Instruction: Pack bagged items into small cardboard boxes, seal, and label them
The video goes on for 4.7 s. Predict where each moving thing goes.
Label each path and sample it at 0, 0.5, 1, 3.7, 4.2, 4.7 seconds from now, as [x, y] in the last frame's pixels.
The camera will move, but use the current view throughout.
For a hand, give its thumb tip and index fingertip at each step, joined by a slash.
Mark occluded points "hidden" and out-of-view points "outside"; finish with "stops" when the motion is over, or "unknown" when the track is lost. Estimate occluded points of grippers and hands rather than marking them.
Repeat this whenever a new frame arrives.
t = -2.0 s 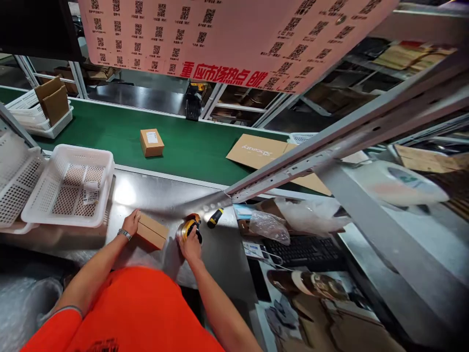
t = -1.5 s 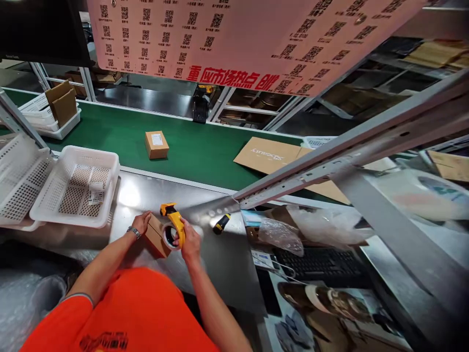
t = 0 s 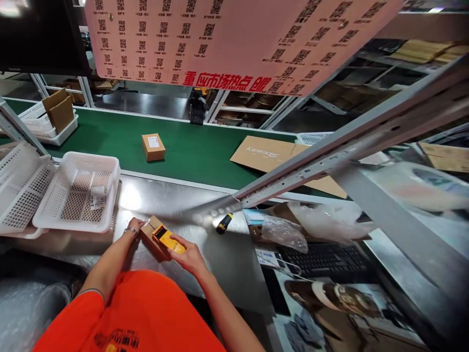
small cardboard box: [155, 238] [156, 242] [162, 241] [154, 232] [162, 230] [161, 229]
yellow tape dispenser: [168, 241] [168, 240] hidden [202, 235] stops
left hand: [146, 221]/[143, 227] [151, 238]/[159, 222] [152, 237]/[162, 228] [142, 239]/[148, 221] [157, 238]/[152, 229] [109, 190]/[112, 188]

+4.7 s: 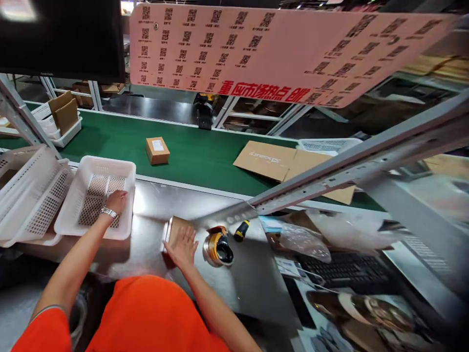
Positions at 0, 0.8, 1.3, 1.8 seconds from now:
small cardboard box: [176, 237] [182, 230] [190, 232] [190, 232]
white shipping label: hidden hidden [196, 239] [244, 311]
right hand: [168, 240]/[182, 227] [172, 239]/[174, 215] [184, 233]/[178, 234] [249, 310]/[237, 304]

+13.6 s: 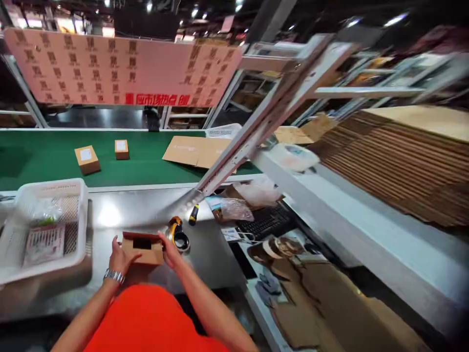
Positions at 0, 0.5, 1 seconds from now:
yellow tape dispenser: [178, 235] [174, 236] [154, 245]
left hand: [137, 251]/[120, 237] [134, 242]/[129, 234] [135, 240]/[135, 235]
right hand: [157, 236]/[154, 240] [168, 245]/[177, 233] [165, 232]/[161, 230]

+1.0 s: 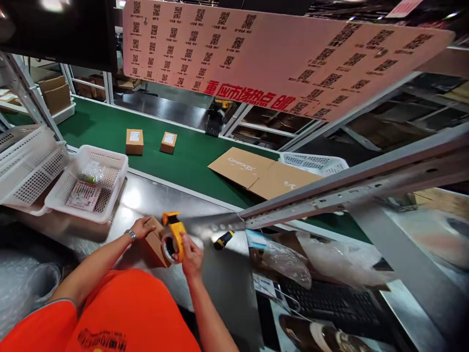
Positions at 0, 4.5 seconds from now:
yellow tape dispenser: [174, 239] [190, 242]
small cardboard box: [156, 243] [143, 236]
red printed card packet: [84, 196] [158, 215]
left hand: [155, 226]/[156, 221] [137, 229]/[138, 220]
right hand: [190, 234]/[184, 230] [161, 219]/[162, 218]

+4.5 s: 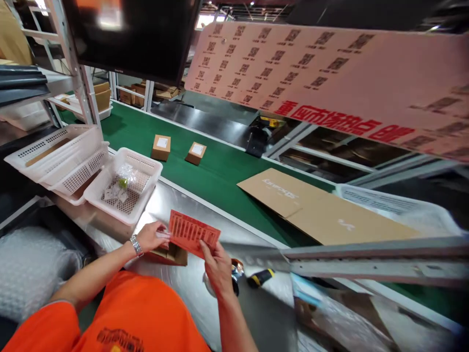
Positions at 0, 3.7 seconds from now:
red printed card packet: [194, 234] [220, 253]
clear bag with green item: [125, 180] [165, 237]
left hand: [167, 242]/[168, 232] [158, 238]/[161, 230]
right hand: [200, 239]/[197, 237] [223, 262]/[223, 264]

